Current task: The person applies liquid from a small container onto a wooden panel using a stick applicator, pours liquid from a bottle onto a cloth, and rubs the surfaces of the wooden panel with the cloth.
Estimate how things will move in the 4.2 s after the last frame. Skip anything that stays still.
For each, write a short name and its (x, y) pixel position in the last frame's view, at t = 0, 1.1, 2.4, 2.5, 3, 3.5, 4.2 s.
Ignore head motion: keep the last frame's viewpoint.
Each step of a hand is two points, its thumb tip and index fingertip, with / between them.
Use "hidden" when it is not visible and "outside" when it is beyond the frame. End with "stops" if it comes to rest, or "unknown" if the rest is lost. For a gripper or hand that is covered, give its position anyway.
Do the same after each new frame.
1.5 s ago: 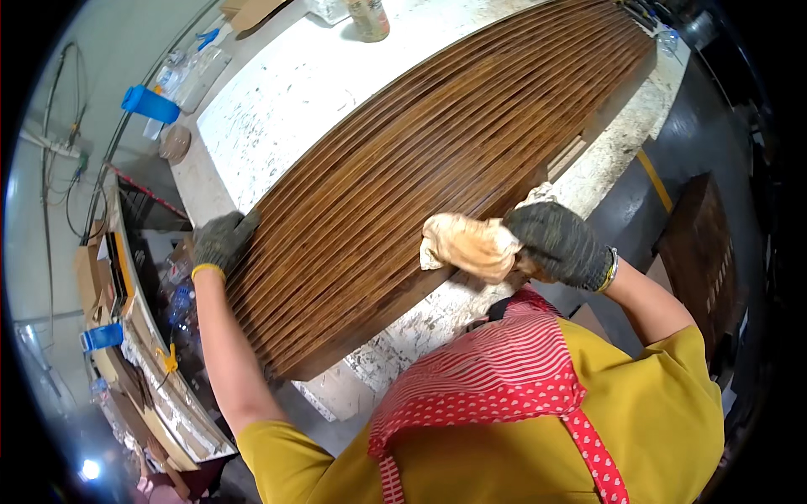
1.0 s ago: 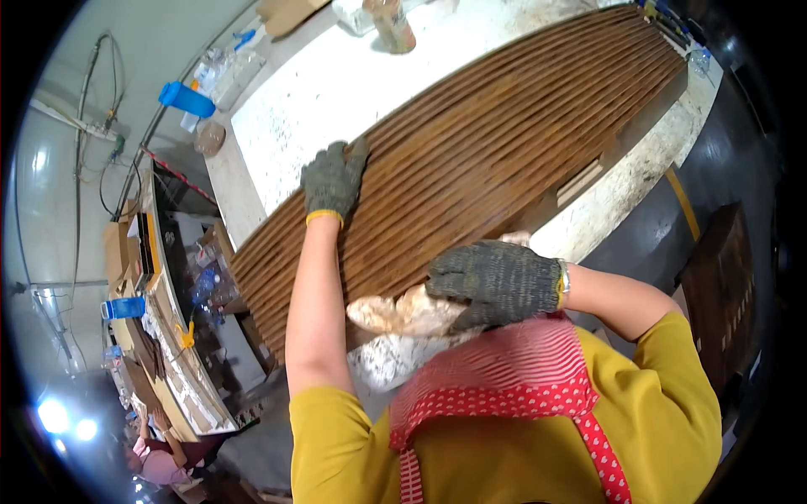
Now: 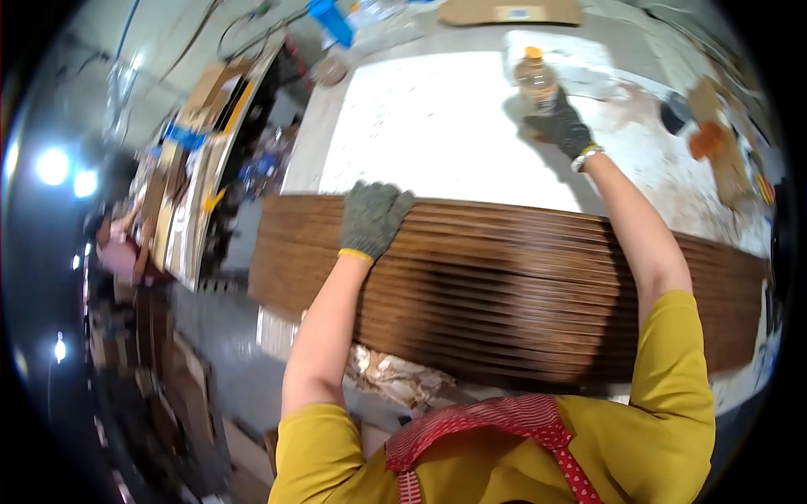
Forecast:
drink bottle with yellow cap: (537, 86) (469, 69) stops
white wrapped block: (574, 63) (559, 73) (550, 165) (549, 172) stops
small white jar: hidden hidden hidden hidden (772, 262) (769, 250) (745, 219)
left hand: (402, 204)/(405, 202) (403, 204)/(396, 201) (384, 191)/(389, 184) (384, 189)/(388, 183) (596, 298)/(598, 255) (637, 373)/(648, 337) (643, 373)/(652, 339)
right hand: (523, 117)/(543, 78) (552, 41)/(562, 35) (619, 231)/(634, 219) (643, 249)/(656, 240) (757, 326)/(760, 317) (760, 248)/(763, 239) (742, 205)/(746, 197)

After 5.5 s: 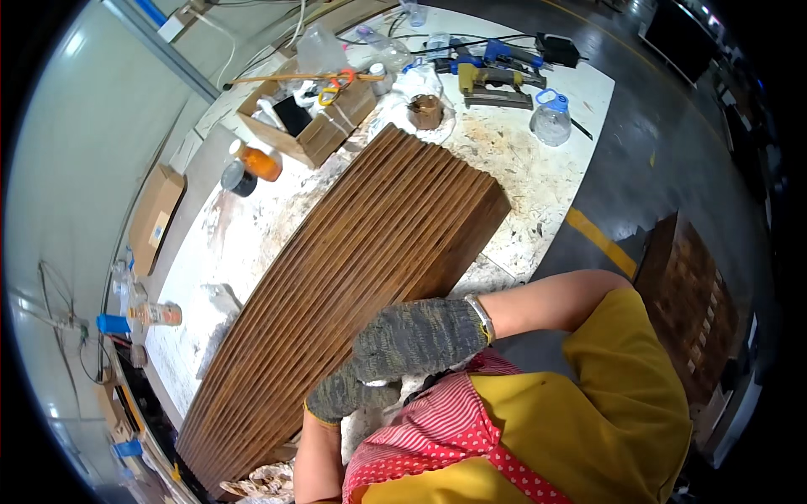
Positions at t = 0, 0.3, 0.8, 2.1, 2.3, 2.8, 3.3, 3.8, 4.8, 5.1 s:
small white jar: (375, 382) (325, 337) (320, 314) (294, 328) (287, 355) (254, 470) outside (220, 500) (204, 485) (187, 485)
small white jar cap: hidden (486, 254) (504, 244) (504, 243) (504, 243) (504, 243) hidden hidden hidden hidden
cotton swab stick: hidden hidden hidden hidden hidden (258, 412) (229, 483) (226, 478) (207, 461) (201, 440)
left hand: (387, 375)/(383, 344) (352, 349)/(315, 314) (335, 329)/(310, 311) (337, 325)/(313, 312) (339, 336)/(319, 321) (299, 434)/(275, 420) (261, 486)/(248, 467) (255, 482)/(241, 468) (236, 469)/(227, 454) (215, 467)/(201, 456)
right hand: (390, 372)/(365, 363) (472, 271)/(468, 251) (505, 256)/(505, 230) (531, 145)/(538, 143) (460, 155)/(465, 153) (251, 412)/(248, 402) (225, 482)/(227, 477) (223, 478)/(225, 475) (199, 453)/(202, 453) (197, 436)/(200, 436)

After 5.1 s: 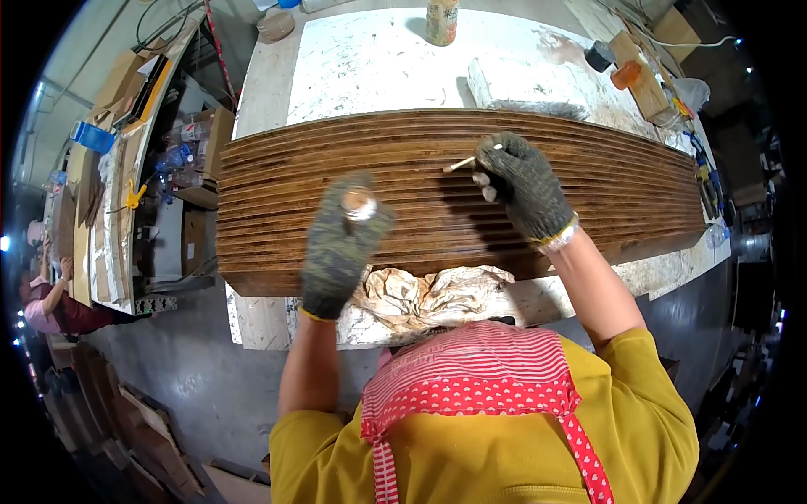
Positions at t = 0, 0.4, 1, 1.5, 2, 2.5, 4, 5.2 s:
small white jar: (359, 204) (313, 210) (313, 213) (315, 213) (240, 253) (215, 291) (606, 277) (695, 240)
cotton swab stick: (467, 160) (436, 157) (436, 162) (438, 164) (498, 156) (537, 173) (669, 254) (712, 230)
left hand: (387, 216)/(370, 181) (337, 215)/(318, 191) (338, 217)/(317, 193) (337, 216)/(316, 192) (264, 248)/(239, 230) (229, 278)/(202, 272) (614, 291)/(610, 264) (695, 257)/(695, 236)
right hand: (484, 150)/(481, 153) (441, 149)/(446, 156) (438, 156)/(445, 161) (443, 160)/(449, 164) (518, 153)/(515, 147) (557, 174)/(547, 168) (679, 260)/(677, 257) (716, 235)/(714, 232)

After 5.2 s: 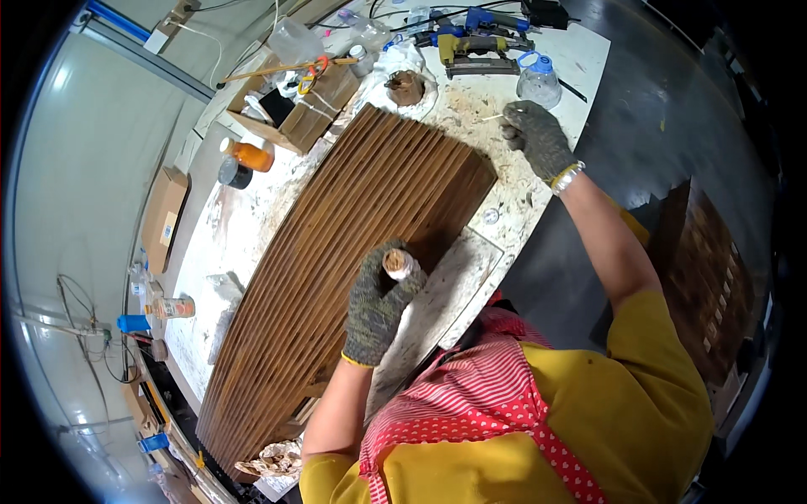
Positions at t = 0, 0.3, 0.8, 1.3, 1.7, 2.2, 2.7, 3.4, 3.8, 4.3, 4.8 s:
small white jar: (398, 263) (422, 200) (398, 173) (400, 171) (398, 178) (406, 192) (455, 221) (461, 230) (451, 199) (449, 161) (460, 76)
small white jar cap: (490, 215) (490, 215) (490, 215) (490, 215) (490, 215) (483, 208) (472, 199) (471, 219) (457, 190) (455, 152) (462, 73)
cotton swab stick: (496, 117) (459, 96) hidden hidden hidden hidden hidden hidden hidden hidden hidden
left hand: (422, 283)/(402, 249) (439, 217)/(419, 180) (416, 187)/(396, 155) (417, 183)/(396, 154) (416, 189)/(394, 160) (424, 201)/(402, 174) (465, 237)/(447, 206) (472, 243)/(459, 217) (457, 219)/(445, 180) (456, 176)/(439, 154) (403, 206)/(370, 178)
right hand: (509, 111)/(506, 111) (456, 92)/(456, 92) (442, 86)/(445, 93) (444, 79)/(446, 89) (447, 86)/(451, 81) (494, 231)/(488, 205) (482, 217)/(467, 190) (477, 233)/(459, 215) (459, 210)/(451, 197) (460, 164)/(451, 152) (461, 84)/(458, 65)

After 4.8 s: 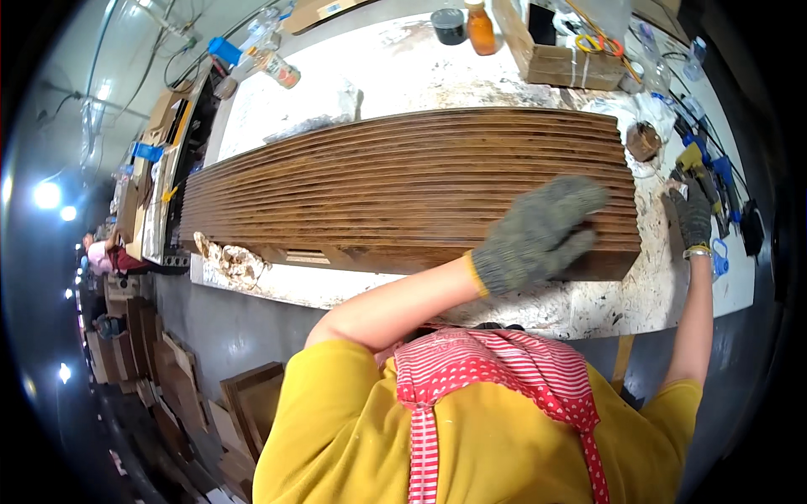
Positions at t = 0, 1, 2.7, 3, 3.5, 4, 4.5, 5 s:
stained white cloth: (231, 261) (233, 264) (274, 203) (218, 209) (209, 208) (226, 211) (260, 207) (226, 210)
left hand: (585, 240)/(592, 194) (232, 256)/(221, 247) (217, 252)/(207, 218) (218, 252)/(210, 220) (215, 251)/(207, 218) (209, 251)/(202, 219) (209, 250)/(202, 218) (197, 242)/(185, 217)
right hand: (673, 194)/(684, 180) (372, 215)/(372, 184) (290, 235)/(283, 221) (229, 236)/(223, 230) (220, 226)/(219, 218) (229, 239)/(230, 234) (269, 239)/(268, 230) (237, 246)/(230, 234)

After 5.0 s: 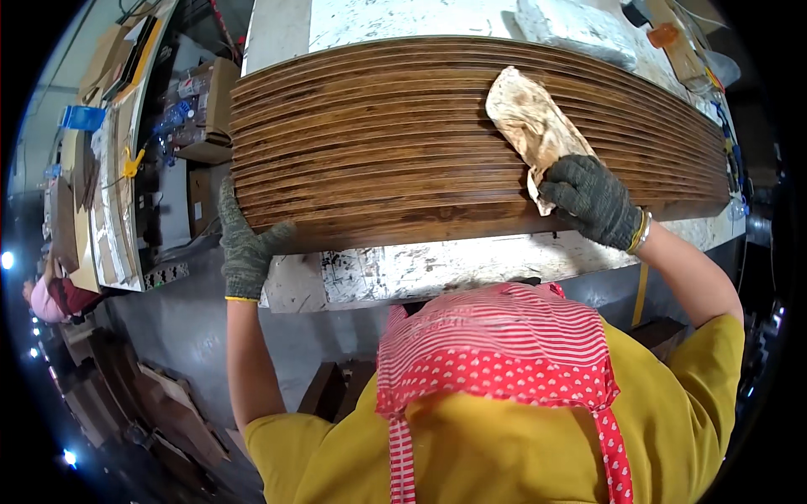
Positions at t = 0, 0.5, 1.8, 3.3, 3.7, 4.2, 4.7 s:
stained white cloth: (542, 139) (404, 142) (251, 162) (295, 158) (301, 174) (278, 200) (243, 232)
long brown wooden panel: (555, 217) (555, 217) (555, 217) (555, 217) (532, 204) (533, 193) (517, 189)
left hand: (298, 224)/(239, 172) (277, 228)/(236, 194) (286, 227)/(250, 198) (292, 238)/(242, 213) (295, 246)/(253, 217) (295, 250)/(275, 229) (283, 247)/(264, 224)
right hand: (542, 210)/(535, 187) (405, 217)/(394, 203) (263, 214)/(257, 209) (315, 217)/(296, 198) (329, 238)/(311, 213) (291, 254)/(269, 245) (253, 255)/(247, 239)

